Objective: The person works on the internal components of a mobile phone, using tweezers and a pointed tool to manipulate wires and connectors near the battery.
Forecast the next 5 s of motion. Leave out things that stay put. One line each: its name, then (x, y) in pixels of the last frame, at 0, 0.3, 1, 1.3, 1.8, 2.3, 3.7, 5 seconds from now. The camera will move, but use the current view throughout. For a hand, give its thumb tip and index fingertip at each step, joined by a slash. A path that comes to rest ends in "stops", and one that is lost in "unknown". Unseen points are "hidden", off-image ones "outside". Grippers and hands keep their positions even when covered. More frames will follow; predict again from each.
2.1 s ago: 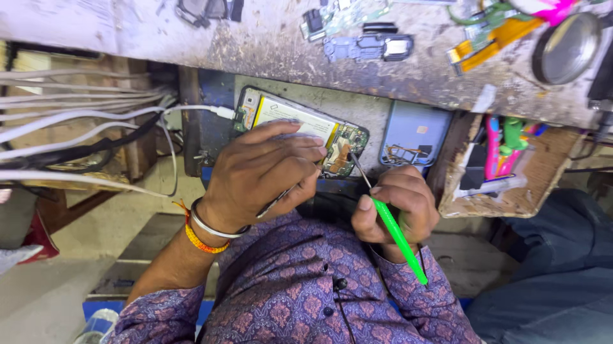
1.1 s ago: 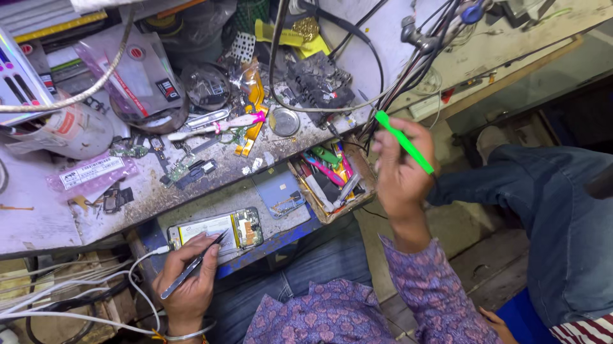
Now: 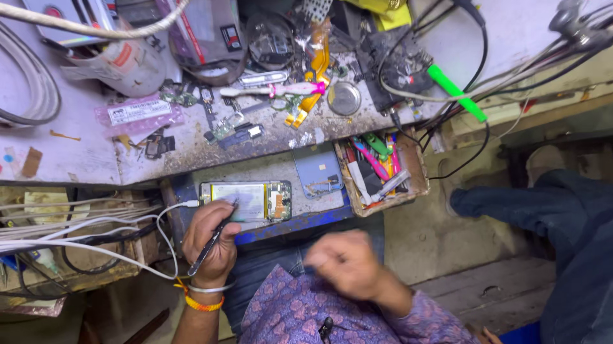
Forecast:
metal tweezers: (212, 241) (255, 245) (351, 253) (323, 236) (320, 226) (326, 223) (306, 204) (290, 215)
opened smartphone with exposed battery: (245, 202) (245, 202) (245, 202) (243, 205) (229, 198) (228, 195) stops
left hand: (241, 223)/(226, 210) (288, 257)/(276, 243) (304, 274)/(282, 269) (245, 232)/(243, 199) (242, 219)/(225, 176) (255, 216)/(242, 194) (258, 219)/(252, 211) (257, 217)/(252, 207)
right hand: (319, 255)/(316, 256) (279, 315)/(275, 276) (338, 249)/(322, 244) (306, 234)/(308, 221) (304, 223)/(306, 216) (313, 220)/(314, 213) (291, 204)/(290, 192) (275, 209)/(270, 203)

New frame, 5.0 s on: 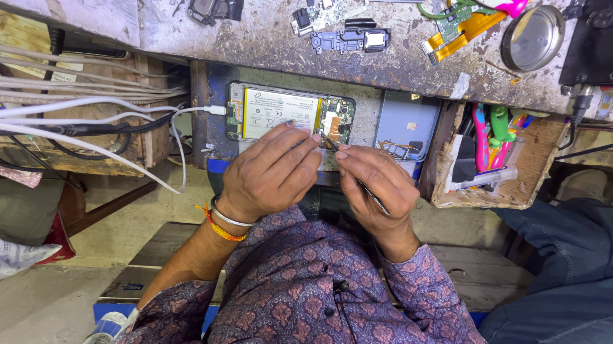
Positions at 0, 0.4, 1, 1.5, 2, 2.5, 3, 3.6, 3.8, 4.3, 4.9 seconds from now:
metal tweezers: (360, 182) (359, 180) (358, 179) (380, 183) (387, 193) (385, 205) (376, 198) (354, 198) (354, 197) (353, 194) (372, 186)
opened smartphone with exposed battery: (290, 115) (290, 115) (292, 115) (290, 117) (290, 134) (290, 126) (290, 126) (285, 131) (284, 130) (299, 116) (290, 120)
white charging cable: (178, 112) (178, 112) (178, 112) (178, 112) (178, 112) (178, 112) (178, 112) (178, 112) (178, 112) (178, 112) (238, 139)
left hand: (316, 162)/(317, 150) (314, 161)/(319, 146) (313, 163)/(318, 147) (317, 164)/(325, 142) (324, 175)/(324, 145) (330, 217)/(321, 210) (275, 183)/(245, 184) (269, 158)/(263, 96) (269, 158)/(261, 94) (293, 146)/(265, 93) (219, 137)/(223, 129)
right hand: (341, 163)/(343, 155) (341, 163)/(342, 155) (342, 165)/(343, 157) (362, 170)/(368, 162) (368, 183)/(374, 176) (371, 206)/(360, 199) (362, 192)/(358, 186) (339, 186)/(340, 184) (339, 186)/(340, 183) (340, 182)/(341, 180) (364, 179)/(358, 171)

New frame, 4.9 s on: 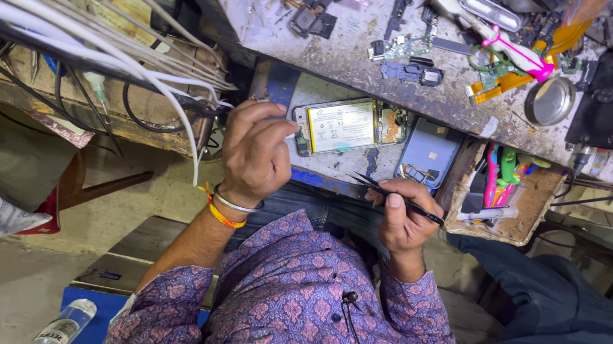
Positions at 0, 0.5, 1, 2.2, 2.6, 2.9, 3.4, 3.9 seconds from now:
metal tweezers: (400, 200) (406, 201) (353, 189) (340, 180) stops
left hand: (278, 130)/(290, 123) (285, 126)/(291, 121) (283, 152)/(296, 135) (295, 154)/(290, 152) stops
right hand: (396, 192)/(388, 185) (401, 195)/(396, 187) (340, 179)/(344, 175) (321, 167)/(324, 161) stops

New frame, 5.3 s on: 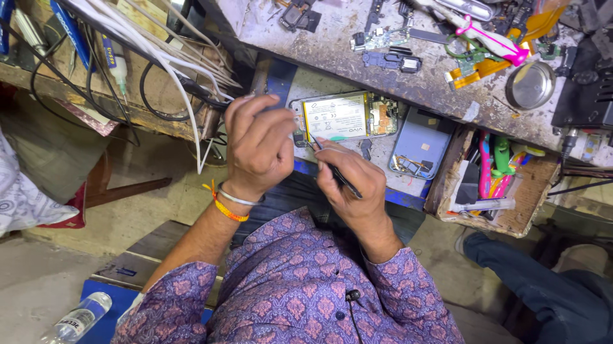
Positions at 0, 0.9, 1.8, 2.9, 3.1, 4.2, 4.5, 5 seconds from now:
metal tweezers: (335, 169) (381, 165) (382, 168) (380, 169) (380, 169) (404, 202) (398, 208) (395, 204)
left hand: (282, 129)/(292, 121) (303, 132)/(299, 152) (305, 132)/(300, 152) (302, 130)/(297, 152) (302, 130)/(298, 153) (319, 154)/(310, 153) (349, 155)/(357, 97) (341, 153)/(350, 104)
right hand: (321, 161)/(320, 152) (362, 159)/(360, 151) (362, 164)/(360, 153) (360, 166)/(358, 156) (362, 164)/(359, 154) (382, 191)/(384, 183) (382, 199)/(382, 192) (380, 195)/(381, 189)

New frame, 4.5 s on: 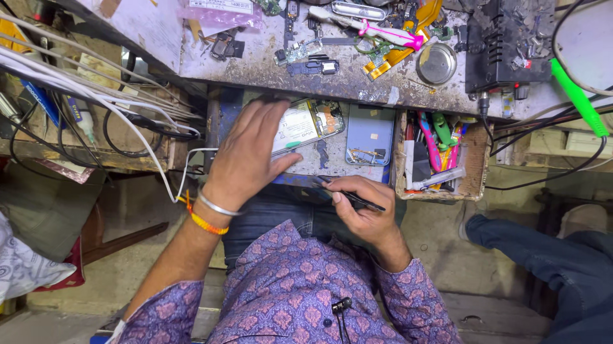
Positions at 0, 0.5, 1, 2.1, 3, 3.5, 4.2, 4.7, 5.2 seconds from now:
metal tweezers: (351, 198) (347, 194) (353, 190) (371, 178) (361, 173) (363, 174) (363, 174) (366, 229) (370, 220)
left hand: (295, 157)/(283, 105) (286, 157)/(278, 112) (294, 157)/(291, 115) unknown
right hand: (335, 192)/(334, 186) (333, 189)/(332, 183) (340, 184)/(338, 178) (357, 160)/(365, 162) (347, 160)/(353, 160) (347, 160)/(353, 160) (348, 160)/(354, 161) (345, 212)/(352, 213) (347, 219)/(355, 214)

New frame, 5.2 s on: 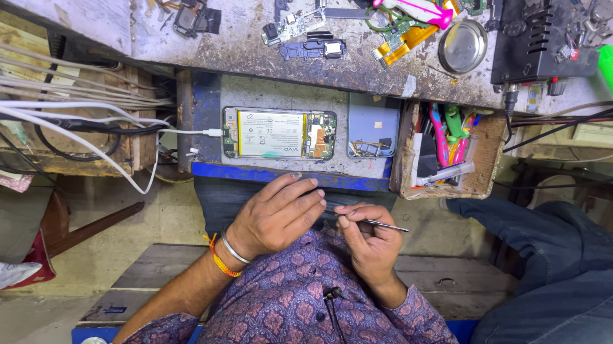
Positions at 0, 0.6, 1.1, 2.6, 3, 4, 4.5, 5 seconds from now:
metal tweezers: (368, 221) (392, 220) (384, 222) (355, 237) (351, 253) (296, 185) (291, 167) (291, 163)
left hand: (312, 215)/(321, 202) (313, 224)/(311, 215) (319, 223)/(307, 221) (318, 224)/(330, 204) (335, 233)/(343, 213) (298, 149)/(306, 142) (308, 141)/(308, 131) (315, 140)/(309, 130)
right hand: (343, 220)/(352, 215) (370, 219)/(383, 213) (363, 221)/(375, 215) (333, 229)/(344, 220) (328, 242)/(340, 233) (439, 214)/(444, 202) (515, 174)/(533, 162) (592, 152)/outside

